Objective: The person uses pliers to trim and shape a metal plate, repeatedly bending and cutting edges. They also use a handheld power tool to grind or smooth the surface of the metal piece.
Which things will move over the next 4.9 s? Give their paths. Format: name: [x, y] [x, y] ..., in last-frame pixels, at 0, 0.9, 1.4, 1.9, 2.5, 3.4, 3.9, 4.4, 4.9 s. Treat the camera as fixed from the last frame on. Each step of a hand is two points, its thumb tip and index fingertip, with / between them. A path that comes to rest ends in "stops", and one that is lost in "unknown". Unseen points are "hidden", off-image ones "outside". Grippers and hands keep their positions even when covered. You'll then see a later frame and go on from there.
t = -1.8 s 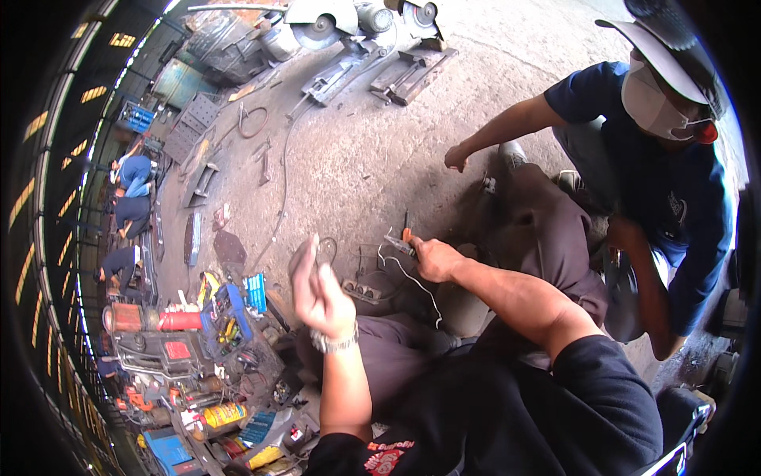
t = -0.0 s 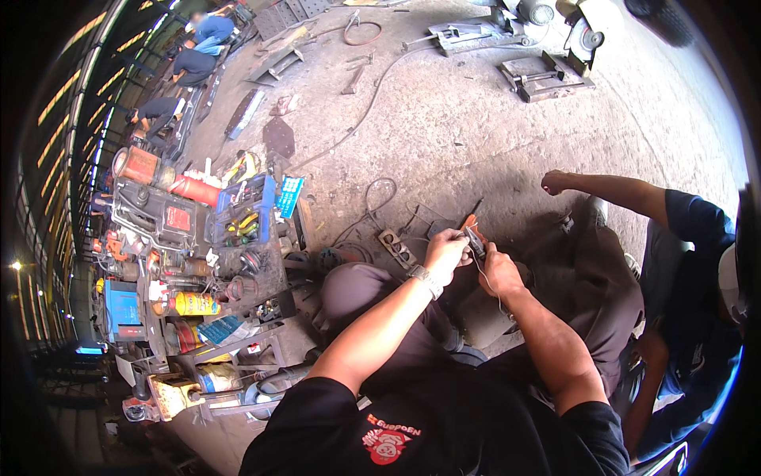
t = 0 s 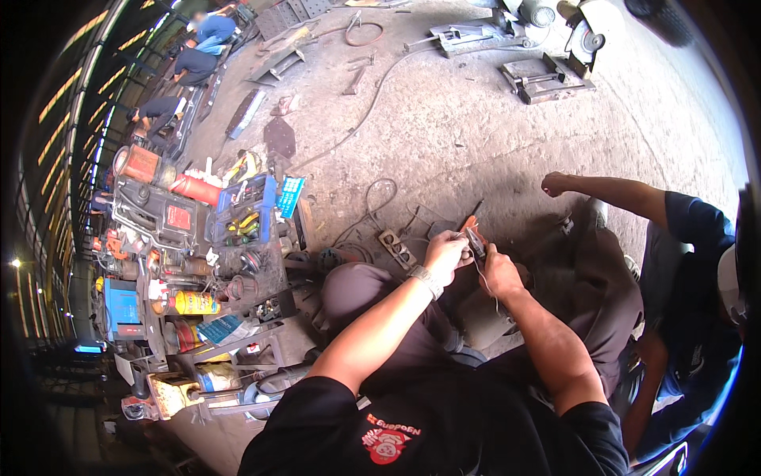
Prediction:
metal pliers with dark handles: [474, 244] [472, 249] [475, 239] [478, 240] [478, 249] [484, 225] [482, 240] [474, 250] [479, 248]
long thin white wire: [489, 286] [466, 289] [478, 260] [546, 313] [541, 306] [535, 282] [548, 312] [530, 276] [523, 270]
left hand: [463, 237]/[468, 239] [461, 235]/[466, 240] [453, 220]/[460, 223] [462, 211]/[477, 212] [464, 220]/[477, 221] [372, 79]/[380, 75] [464, 209]/[482, 208] [459, 222]/[474, 215] [457, 207]/[467, 192]
right hand: [488, 268]/[491, 253] [484, 269]/[486, 258] [485, 262]/[487, 252] [481, 261]/[488, 248] [474, 267]/[476, 248] [479, 244]/[478, 239] [475, 258]/[477, 236] [463, 273]/[457, 257] [465, 267]/[462, 257]

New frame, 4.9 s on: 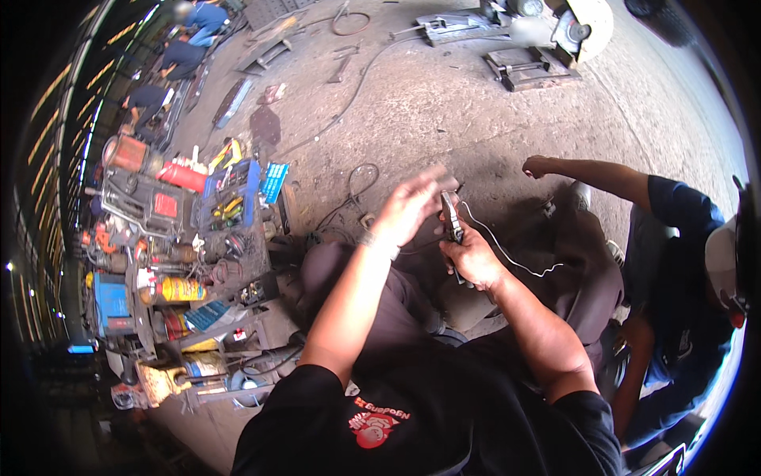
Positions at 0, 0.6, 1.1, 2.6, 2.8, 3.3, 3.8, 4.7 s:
metal pliers with dark handles: [454, 226] [459, 221] [453, 222] [442, 211] [443, 211] [460, 199] [464, 202] [475, 203]
long thin white wire: [499, 248] [503, 245] [503, 252] [449, 229] [444, 229] [462, 247] [465, 248] [471, 256]
left hand: [430, 185]/[441, 170] [284, 156]/[287, 153] [215, 135]/[220, 132] [271, 99]/[275, 94] [403, 175]/[403, 184] [437, 198]/[448, 197] [446, 202]/[450, 196] [461, 199]/[468, 193]
right hand: [441, 245]/[438, 235] [449, 248]/[444, 233] [451, 244]/[452, 218] [450, 229]/[451, 216] [456, 231]/[457, 215] [467, 219]/[474, 203] [469, 220]/[477, 208] [473, 216]/[483, 213]

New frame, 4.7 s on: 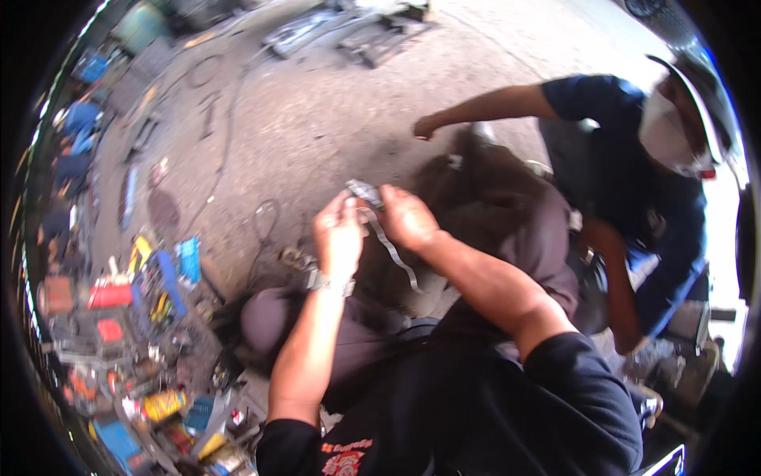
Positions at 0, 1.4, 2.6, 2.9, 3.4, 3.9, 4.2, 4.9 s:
metal pliers with dark handles: [370, 195] [371, 188] [372, 194] [376, 190] [379, 173] [359, 187] [361, 190] [357, 214]
long thin white wire: [390, 248] [383, 281] [391, 285] [391, 276] [390, 239] [360, 250] [364, 250] [371, 257]
left hand: [352, 200]/[357, 189] [342, 194]/[356, 211] [343, 195]/[364, 224] [346, 191]/[364, 221] [210, 212]/[230, 196] [106, 299]/[115, 296] [195, 243]/[157, 220] [324, 238]/[314, 196]
right hand: [374, 208]/[383, 200] [381, 203]/[376, 176] [371, 217]/[365, 181] [375, 206]/[372, 180] [380, 198]/[383, 172] [379, 205]/[375, 195] [379, 210]/[377, 198] [370, 230]/[360, 213]

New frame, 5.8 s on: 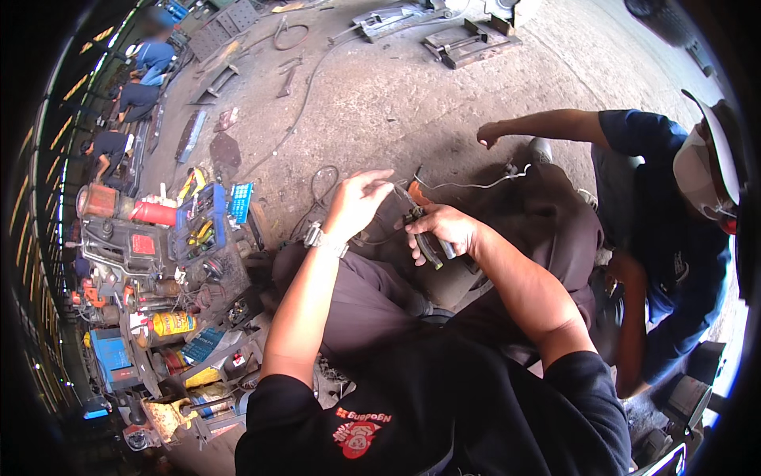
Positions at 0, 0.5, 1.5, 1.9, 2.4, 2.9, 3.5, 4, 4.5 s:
metal pliers with dark handles: [419, 217] [411, 225] [411, 204] [396, 234] [385, 280] [390, 270] [382, 248] [374, 241] [406, 248]
long thin white wire: [470, 186] [399, 170] [432, 150] [419, 192] hidden hidden hidden hidden hidden
left hand: [387, 188]/[390, 176] [385, 184]/[387, 185] [399, 201]/[397, 205] [387, 225]/[389, 227] [369, 260]/[367, 262] [357, 266]/[356, 265] [365, 250]/[364, 253] [333, 207]/[335, 213] [270, 178]/[273, 176]
right hand: [408, 227]/[401, 229] [405, 242]/[403, 246] [411, 226]/[415, 211] [388, 250]/[390, 250] [373, 275]/[374, 281] [389, 285]/[391, 286] [389, 265]/[381, 251] [383, 250]/[379, 251] [408, 261]/[406, 256]

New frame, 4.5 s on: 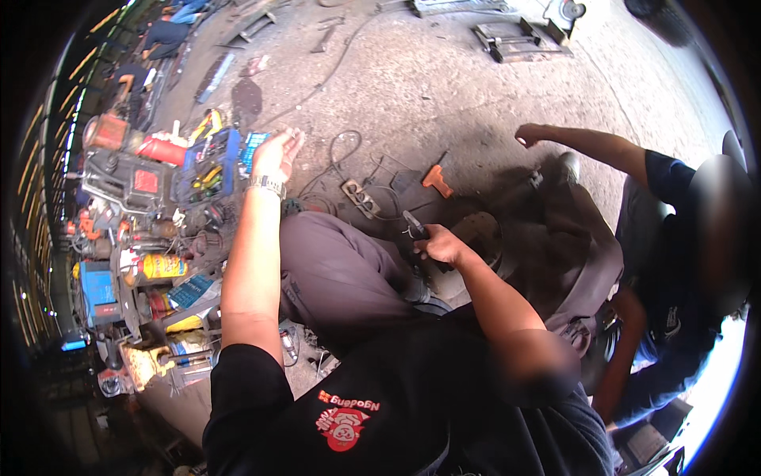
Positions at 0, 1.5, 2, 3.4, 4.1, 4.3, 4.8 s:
metal pliers with dark handles: [417, 230] [464, 189] [457, 225] [496, 181] [479, 193] [485, 194] [488, 189]
gray-brown welding face shield plate: [471, 244] [471, 244] [471, 244] [432, 158] [419, 128] [428, 133] [420, 156]
small U-shaped wire piece: [407, 230] [443, 185] [432, 223] [470, 180] [455, 182] [461, 181] [464, 178]
left hand: [292, 130]/[295, 129] [434, 183]/[438, 178] [388, 148]/[389, 148] [411, 145]/[414, 141] [382, 140]/[386, 128] [390, 144]/[396, 132] [402, 168]/[406, 158]
right hand: [417, 244]/[416, 239] [442, 190]/[440, 194] [440, 225]/[440, 230] [470, 187]/[470, 187] [459, 184]/[459, 184] stops

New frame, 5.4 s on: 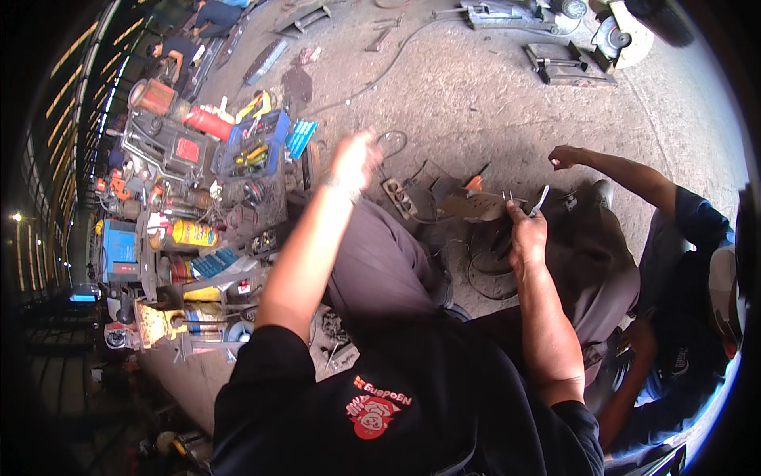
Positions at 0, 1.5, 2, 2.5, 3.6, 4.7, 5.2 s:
metal pliers with dark handles: [535, 209] [509, 211] [508, 211] [495, 211] [542, 197] [488, 205] [493, 204]
gray-brown welding face shield plate: [473, 206] [473, 206] [473, 206] [473, 206] [517, 183] [539, 202] [546, 203]
small U-shaped wire piece: [508, 198] [480, 205] [480, 205] [468, 212] [524, 175] [472, 191] [475, 190]
left hand: [373, 133]/[367, 136] [315, 91]/[313, 97] [356, 80]/[320, 58] [272, 55]/[245, 58] [459, 179]/[459, 172] [464, 189]/[466, 187] [468, 190]/[473, 187]
right hand: [510, 203]/[510, 203] [485, 211]/[485, 213] [485, 209]/[485, 212] [472, 214]/[473, 215] [529, 184]/[524, 183] [477, 193]/[471, 196] [484, 192]/[476, 192]

